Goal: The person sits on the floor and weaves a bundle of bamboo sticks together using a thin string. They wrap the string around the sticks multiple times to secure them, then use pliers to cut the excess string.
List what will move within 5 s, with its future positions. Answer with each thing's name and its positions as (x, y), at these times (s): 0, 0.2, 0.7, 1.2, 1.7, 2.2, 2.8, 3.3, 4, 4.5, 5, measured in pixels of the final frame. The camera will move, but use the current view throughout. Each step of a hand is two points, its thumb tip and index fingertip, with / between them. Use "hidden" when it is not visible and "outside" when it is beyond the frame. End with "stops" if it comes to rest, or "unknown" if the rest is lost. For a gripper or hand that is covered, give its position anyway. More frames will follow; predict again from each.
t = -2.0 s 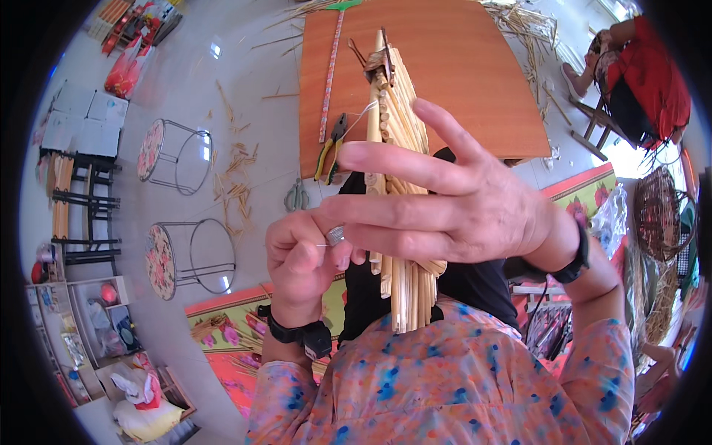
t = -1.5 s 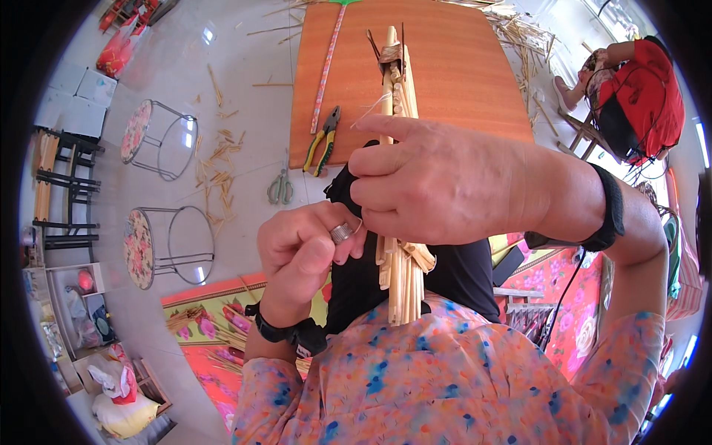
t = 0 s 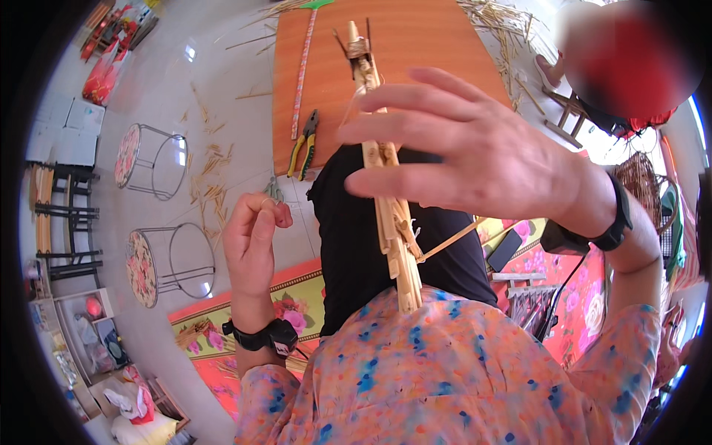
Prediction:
stitched panel of bamboo sticks: (385, 184) (385, 184) (369, 183) (368, 177) (384, 196) stops
needle with white string: hidden hidden hidden hidden (272, 232) (283, 216) (315, 224) (315, 204) (283, 210) (266, 212) (272, 172)
thin loose bamboo strip: (451, 240) (453, 240) (518, 229) (518, 229) hidden hidden hidden hidden hidden hidden hidden
left hand: (261, 209)/(270, 217) (278, 215)/(284, 220) (305, 210)/(313, 206) (322, 216)/(327, 221) (252, 260)/(273, 266) (243, 228)/(253, 238) (193, 135)/(190, 100) (323, 250)/(332, 229) (237, 263)/(242, 250) (222, 275)/(233, 254) (252, 181)/(241, 182)
right hand: (418, 188)/(393, 174) (481, 233)/(479, 223) (427, 256)/(426, 243) (404, 258)/(410, 251) (436, 199)/(440, 174) (312, 209)/(280, 179) (287, 169)/(288, 170) (278, 154)/(281, 159) (304, 169)/(308, 166) (282, 172)/(288, 177) (279, 165)/(292, 170)

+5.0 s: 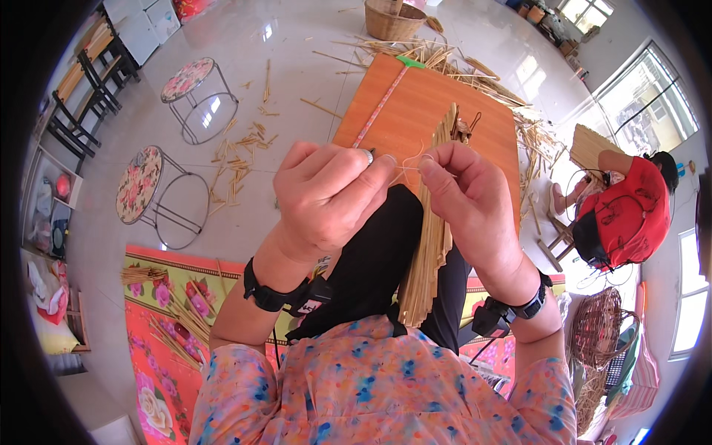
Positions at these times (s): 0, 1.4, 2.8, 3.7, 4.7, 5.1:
needle with white string: (407, 168) (450, 165) (419, 138) (433, 96) (363, 136) (406, 158)
left hand: (376, 166)/(389, 160) (387, 174)/(392, 163) (361, 183)/(409, 135) (224, 97)/(262, 86) (225, 82)/(237, 81) (280, 162)/(268, 145)
right hand: (421, 166)/(418, 174) (482, 143)/(455, 139) (443, 102)/(469, 127) (480, 95)/(478, 69) (456, 178)/(422, 187) (442, 163)/(423, 175)

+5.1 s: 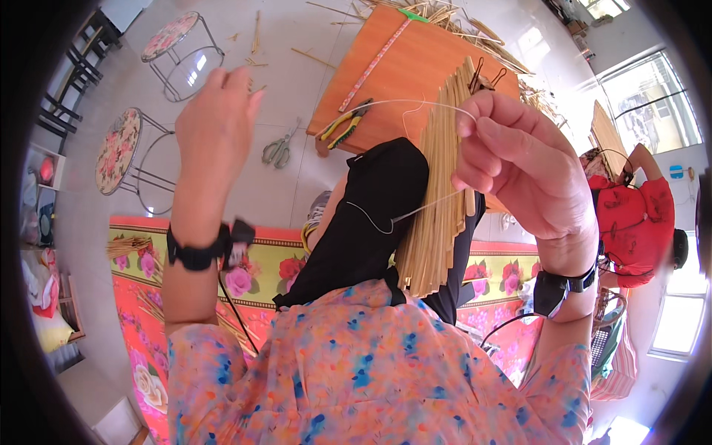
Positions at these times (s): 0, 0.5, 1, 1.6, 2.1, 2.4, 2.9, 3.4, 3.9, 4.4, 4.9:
stitched panel of bamboo sticks: (441, 189) (441, 189) (441, 189) (441, 189) (441, 189) (441, 189) (441, 189) (464, 174) (468, 177) (476, 178) (479, 183)
needle with white string: (428, 103) (379, 98) (381, 119) (419, 134) (460, 112) (462, 94) (426, 98) (386, 184) (385, 191) (385, 203) (382, 213)
left hand: (260, 111)/(247, 93) (370, 225)/(369, 217) (349, 139)/(368, 135) (357, 97)/(369, 77) (420, 125)/(428, 109) (436, 100)/(438, 86) (416, 115)/(414, 110) (417, 258)/(417, 249) (431, 262)/(431, 252) (444, 270)/(445, 257) (449, 277)/(456, 265)
right hand: (475, 114)/(448, 126) (403, 93)/(384, 91) (422, 137)/(407, 108) (451, 113)/(444, 103) (481, 93)/(471, 85) (472, 83)/(468, 79) (535, 143)/(531, 122) (502, 227)/(487, 210) (500, 232)/(483, 214) (504, 236)/(484, 217) (506, 244)/(486, 224)

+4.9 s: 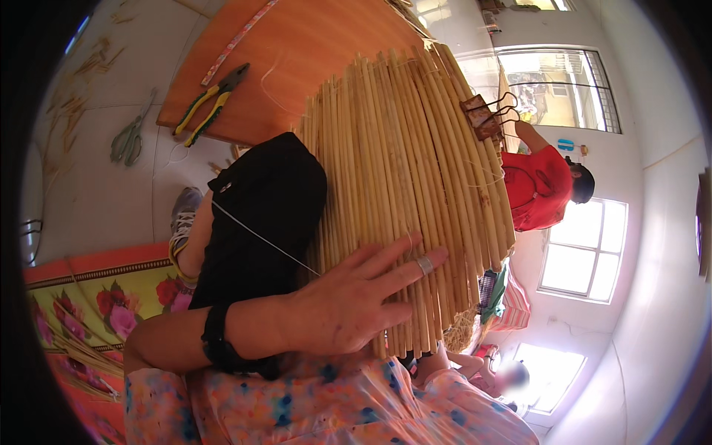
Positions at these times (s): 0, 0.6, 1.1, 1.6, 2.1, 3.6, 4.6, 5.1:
stitched panel of bamboo sticks: (403, 200) (402, 193) (375, 190) (360, 190) (303, 182) (409, 204) stops
needle with white string: (278, 248) (279, 253) (313, 274) hidden hidden (301, 250) (289, 247) (324, 242)
left hand: (379, 325)/(386, 313) (393, 323)/(402, 311) (323, 321)/(328, 302) (307, 308)/(282, 211) (177, 284)/(199, 214) (377, 296)/(384, 300) (386, 301)/(393, 295) (333, 205)/(334, 206)
right hand: (432, 271)/(402, 240) (426, 269)/(392, 236) (415, 274)/(388, 179) (393, 302)/(401, 194) (367, 278)/(396, 196) (452, 265)/(417, 212) (456, 299)/(457, 229) (449, 288)/(451, 233)

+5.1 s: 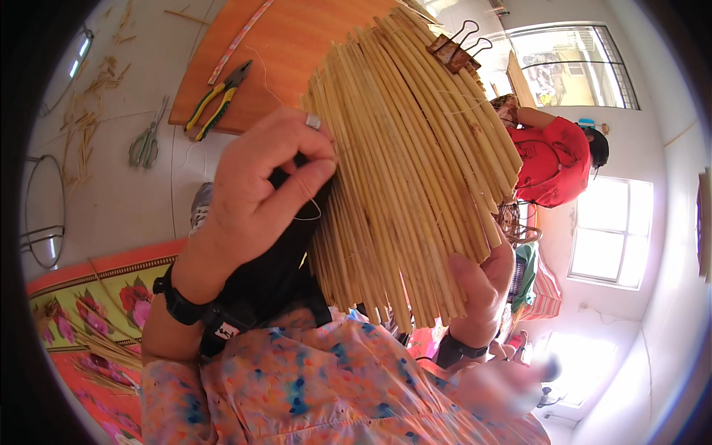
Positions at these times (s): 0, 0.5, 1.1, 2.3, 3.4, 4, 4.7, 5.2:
stitched panel of bamboo sticks: (406, 167) (405, 170) (404, 174) (402, 156) (368, 147) (343, 149) (377, 154) (425, 165)
needle with white string: (316, 207) (342, 164) (356, 179) (391, 167) hidden hidden hidden (293, 214)
left hand: (323, 169)/(323, 169) (316, 167)/(313, 168) (343, 188)/(348, 176) (361, 176)/(366, 172) (223, 164)/(250, 126) (206, 220)/(214, 156) (276, 261)/(255, 245) (386, 252)/(390, 251)
right hand: (457, 255)/(458, 199) (461, 256)/(459, 199) (466, 253)/(459, 201) (449, 254)/(444, 202) (344, 279)/(377, 191) (333, 246)/(344, 211) (359, 272)/(378, 195) (483, 301)/(436, 188)

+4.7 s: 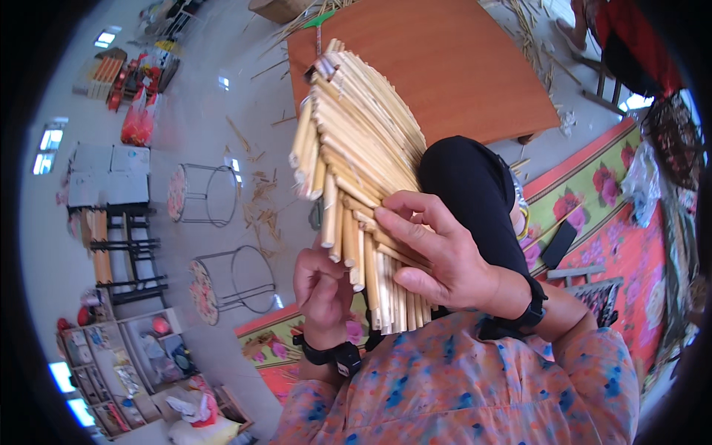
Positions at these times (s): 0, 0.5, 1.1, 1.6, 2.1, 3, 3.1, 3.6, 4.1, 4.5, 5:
stitched panel of bamboo sticks: (362, 184) (404, 165) (432, 153) (451, 153) (454, 153) (445, 151) (442, 151) (442, 148) (433, 147) (412, 152) (368, 159)
needle with white string: hidden (345, 244) (374, 240) (394, 194) (403, 177) (394, 173) (405, 174) (447, 173) (443, 175) (417, 183) (367, 202)
left hand: (323, 277)/(327, 269) (423, 253)/(423, 252) (475, 264)/(469, 258) (386, 201)/(384, 198) (387, 191)/(387, 185) (381, 188)/(383, 178) (388, 191)/(390, 179) (426, 192)/(428, 177) (422, 189)/(425, 175) (389, 195)/(397, 182) (335, 214)/(345, 204)
right hand: (393, 276)/(382, 212) (442, 307)/(461, 167) (509, 199)/(508, 158) (523, 199)/(517, 163) (523, 203)/(515, 176) (518, 203)/(511, 165) (515, 204)/(508, 167) (509, 204)/(504, 162) (501, 206)/(498, 171) (473, 224)/(465, 178) (388, 267)/(411, 198)

